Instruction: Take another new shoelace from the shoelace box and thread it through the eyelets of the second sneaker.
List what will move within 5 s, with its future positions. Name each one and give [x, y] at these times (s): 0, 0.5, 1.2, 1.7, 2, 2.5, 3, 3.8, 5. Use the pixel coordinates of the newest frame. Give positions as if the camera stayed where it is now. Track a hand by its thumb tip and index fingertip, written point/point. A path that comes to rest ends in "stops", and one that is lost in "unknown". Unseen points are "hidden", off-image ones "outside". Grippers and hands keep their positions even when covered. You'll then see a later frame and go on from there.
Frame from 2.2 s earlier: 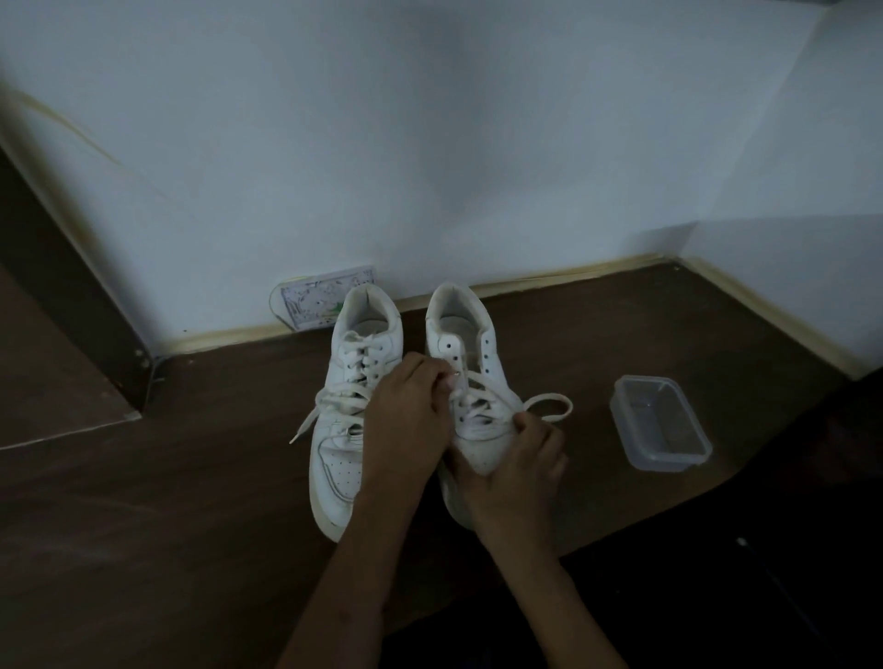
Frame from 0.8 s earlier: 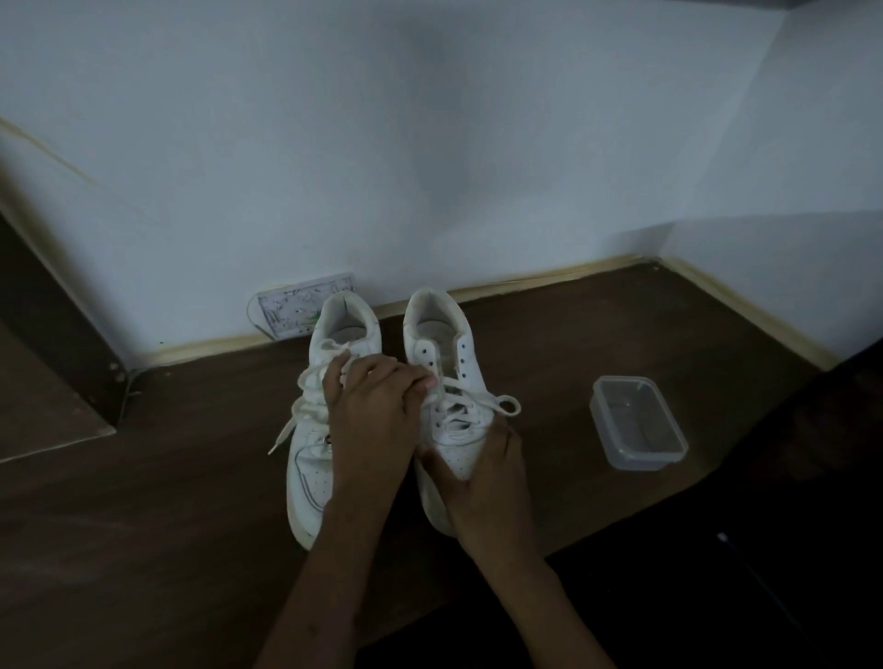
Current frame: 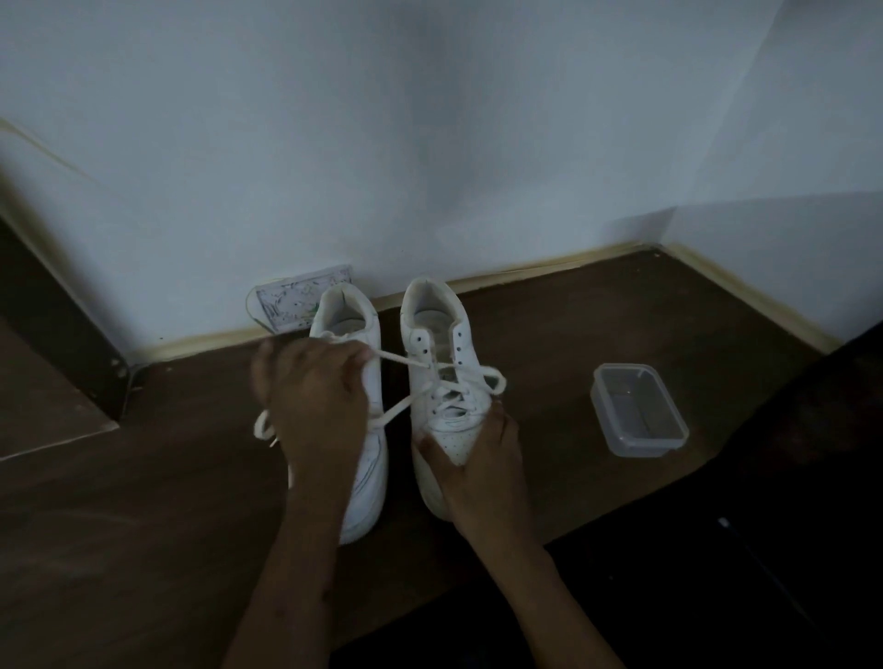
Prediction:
white shoelace: [444, 386] [441, 390] [434, 392] [437, 385] [436, 383] [454, 393] [464, 398] [458, 392] [439, 370]
left hand: [352, 354]/[360, 351] [399, 367]/[408, 371] [419, 395]/[407, 415] [458, 370]/[458, 364] [408, 343]/[416, 351] [440, 367]/[451, 369] [460, 382]/[466, 376] [453, 381]/[460, 359] [432, 364]/[434, 357]
right hand: [414, 432]/[491, 384] [414, 431]/[495, 387] [432, 415]/[491, 387] [432, 405]/[411, 379] [457, 390]/[438, 403] [479, 395]/[464, 407] [483, 390]/[466, 395] [478, 385]/[478, 378] [450, 357]/[456, 371]

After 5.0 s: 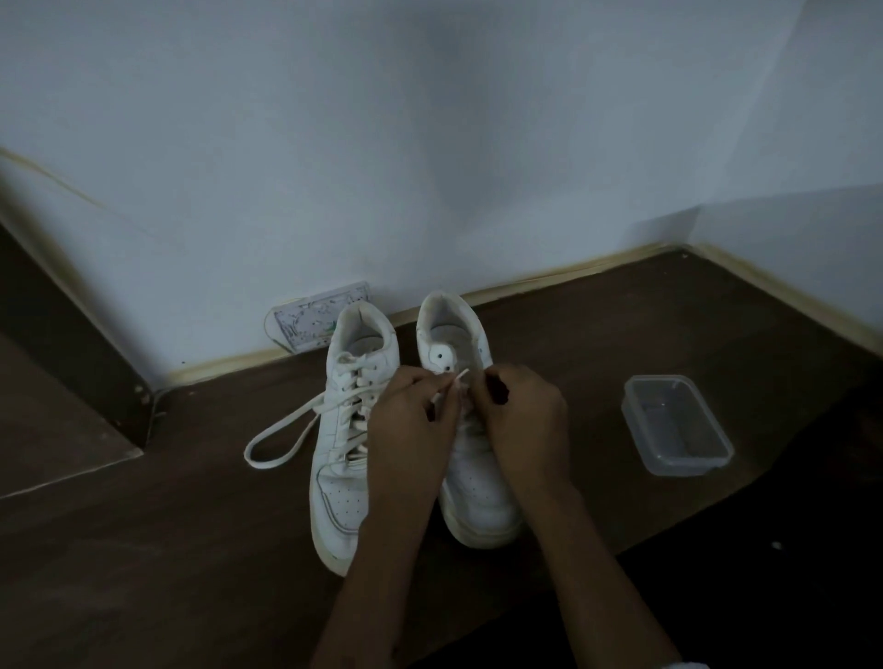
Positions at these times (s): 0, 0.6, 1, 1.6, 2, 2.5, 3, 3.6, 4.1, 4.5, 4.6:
white shoelace: [461, 389] [482, 405] [482, 404] [467, 408] [469, 398] [467, 400] [464, 411] [465, 410] stops
left hand: [453, 384]/[456, 376] [468, 400]/[474, 395] [473, 391]/[474, 384] [424, 390]/[427, 382] [426, 389]/[428, 390] stops
right hand: [472, 375]/[478, 390] [491, 378]/[484, 381] [490, 382]/[486, 384] [488, 387]/[484, 376] [594, 365]/[598, 354] [550, 378]/[547, 371] [498, 383]/[495, 387] [485, 386]/[484, 384] [548, 366]/[551, 351] [492, 387]/[490, 386] [507, 382]/[504, 388]

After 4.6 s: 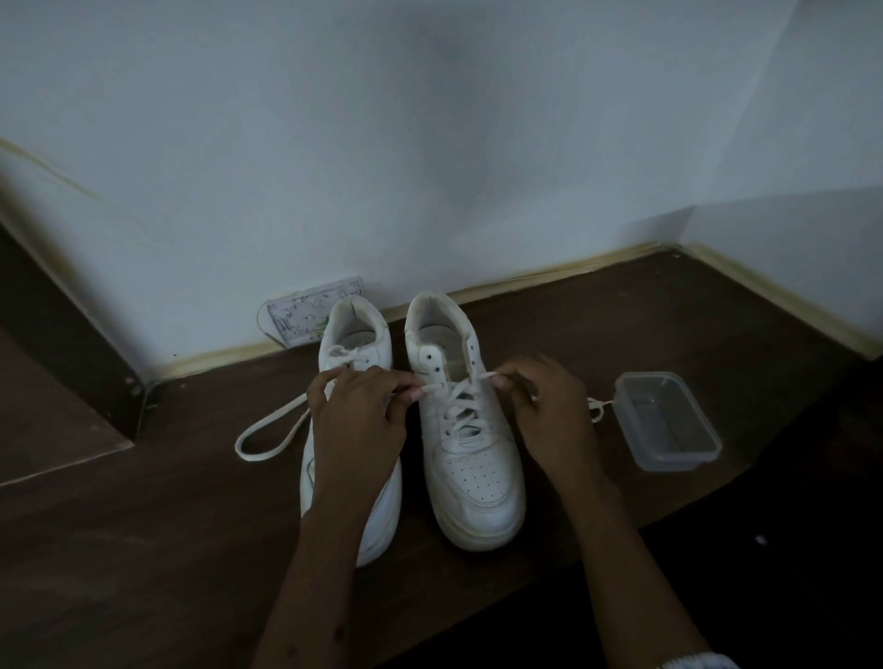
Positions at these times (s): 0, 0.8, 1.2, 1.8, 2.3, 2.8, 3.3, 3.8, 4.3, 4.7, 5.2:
white shoelace: [461, 400] [461, 397] [463, 405] [464, 428] [458, 414] [484, 416] [460, 405] [460, 409] [466, 401] [460, 382] [475, 399]
left hand: [414, 387]/[420, 387] [414, 386]/[418, 385] [423, 392]/[426, 393] [470, 446]/[477, 440] [348, 398]/[373, 394] [488, 419]/[494, 387] [375, 393]/[383, 392] [392, 406]/[382, 383] [450, 392]/[450, 383] [447, 376]/[450, 374] [466, 373]/[464, 382]
right hand: [498, 377]/[495, 383] [518, 372]/[512, 374] [522, 402]/[515, 405] [466, 475]/[444, 450] [516, 428]/[495, 435] [495, 420]/[478, 416] [537, 418]/[520, 411] [544, 392]/[537, 376] [493, 381]/[488, 374] [463, 366]/[468, 360] [488, 371]/[483, 364]

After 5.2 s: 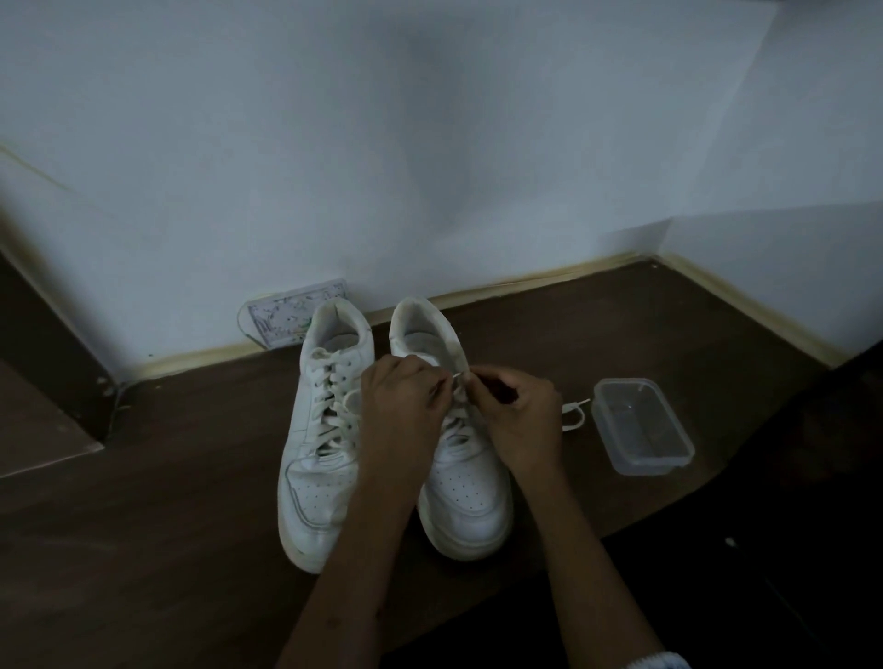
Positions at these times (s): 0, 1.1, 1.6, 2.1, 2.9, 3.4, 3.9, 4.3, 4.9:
white shoelace: [457, 403] [433, 400] [435, 402] [471, 392] [477, 394] [483, 401] [486, 390] [483, 400] [477, 420]
left hand: [448, 376]/[446, 385] [475, 471]/[474, 429] [485, 474]/[486, 428] [486, 476]/[488, 431] [485, 474]/[490, 434] [484, 472]/[489, 437] [487, 469]/[493, 438] [492, 449]/[500, 443] [444, 417]/[454, 395]
right hand: [470, 375]/[465, 368] [475, 379]/[467, 368] [501, 366]/[499, 335] [583, 365]/[579, 341] [584, 363]/[583, 330] [546, 444]/[535, 422] [529, 441]/[527, 445] [516, 455]/[503, 447] [550, 478]/[541, 472]

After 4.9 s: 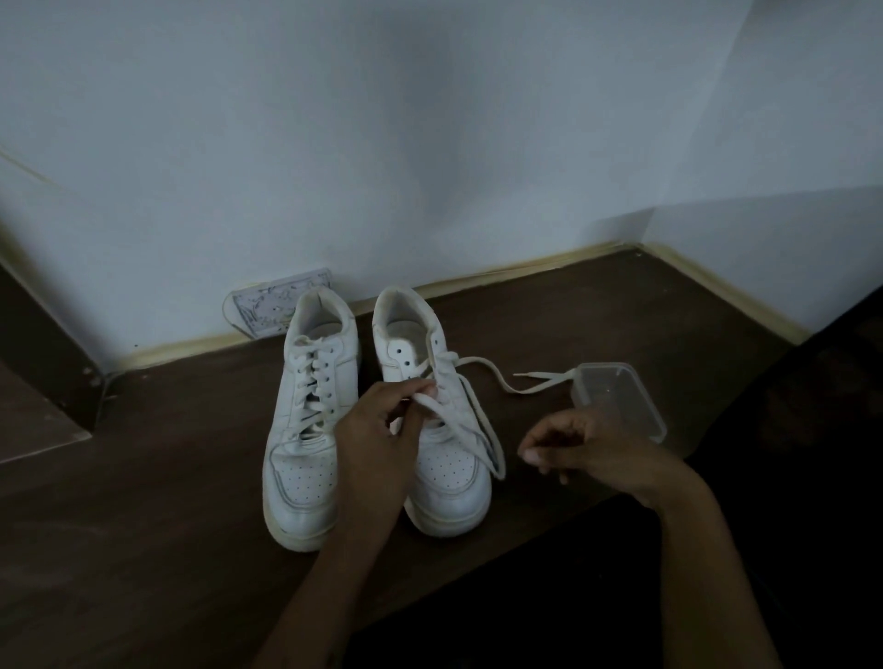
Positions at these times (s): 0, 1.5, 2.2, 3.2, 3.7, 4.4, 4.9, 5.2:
white shoelace: [455, 403] [451, 383] [456, 379] [415, 380] [420, 379] [426, 376] stops
left hand: [423, 400]/[433, 378] [426, 404]/[437, 375] [394, 379]/[413, 334] [382, 368]/[400, 340] [387, 366]/[395, 337] [327, 339]/[322, 325] [307, 342]/[307, 337] [373, 361]/[383, 361]
right hand: [526, 457]/[518, 452] [510, 385]/[505, 364] [495, 366]/[509, 335] [417, 361]/[440, 350] [420, 356]/[448, 326] [393, 421]/[458, 367] stops

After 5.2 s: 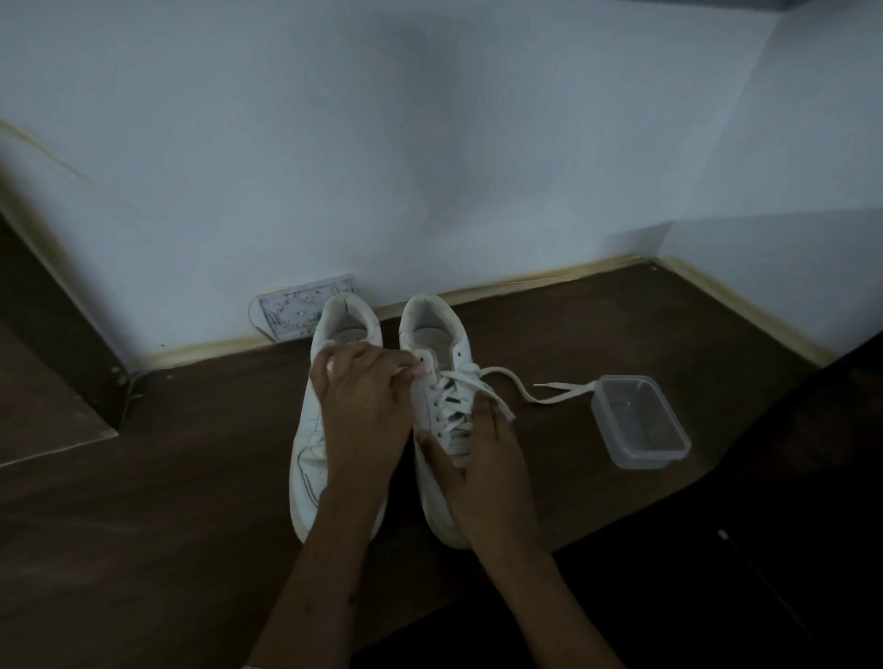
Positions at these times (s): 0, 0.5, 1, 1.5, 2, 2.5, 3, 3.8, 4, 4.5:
left hand: [401, 368]/[411, 368] [416, 367]/[421, 372] [417, 369]/[419, 372] [376, 359]/[372, 365] [423, 398]/[424, 404] [417, 369]/[436, 335] [446, 383]/[429, 416] [402, 344]/[418, 347] [373, 374]/[366, 341] [383, 369]/[393, 362]
right hand: [423, 430]/[478, 380] [419, 433]/[469, 402] [419, 433]/[465, 401] [523, 384]/[518, 380] [546, 405]/[541, 379] [550, 418]/[544, 407] [529, 383]/[529, 370] [464, 399]/[440, 392] [505, 388]/[488, 393] [509, 396]/[493, 400]

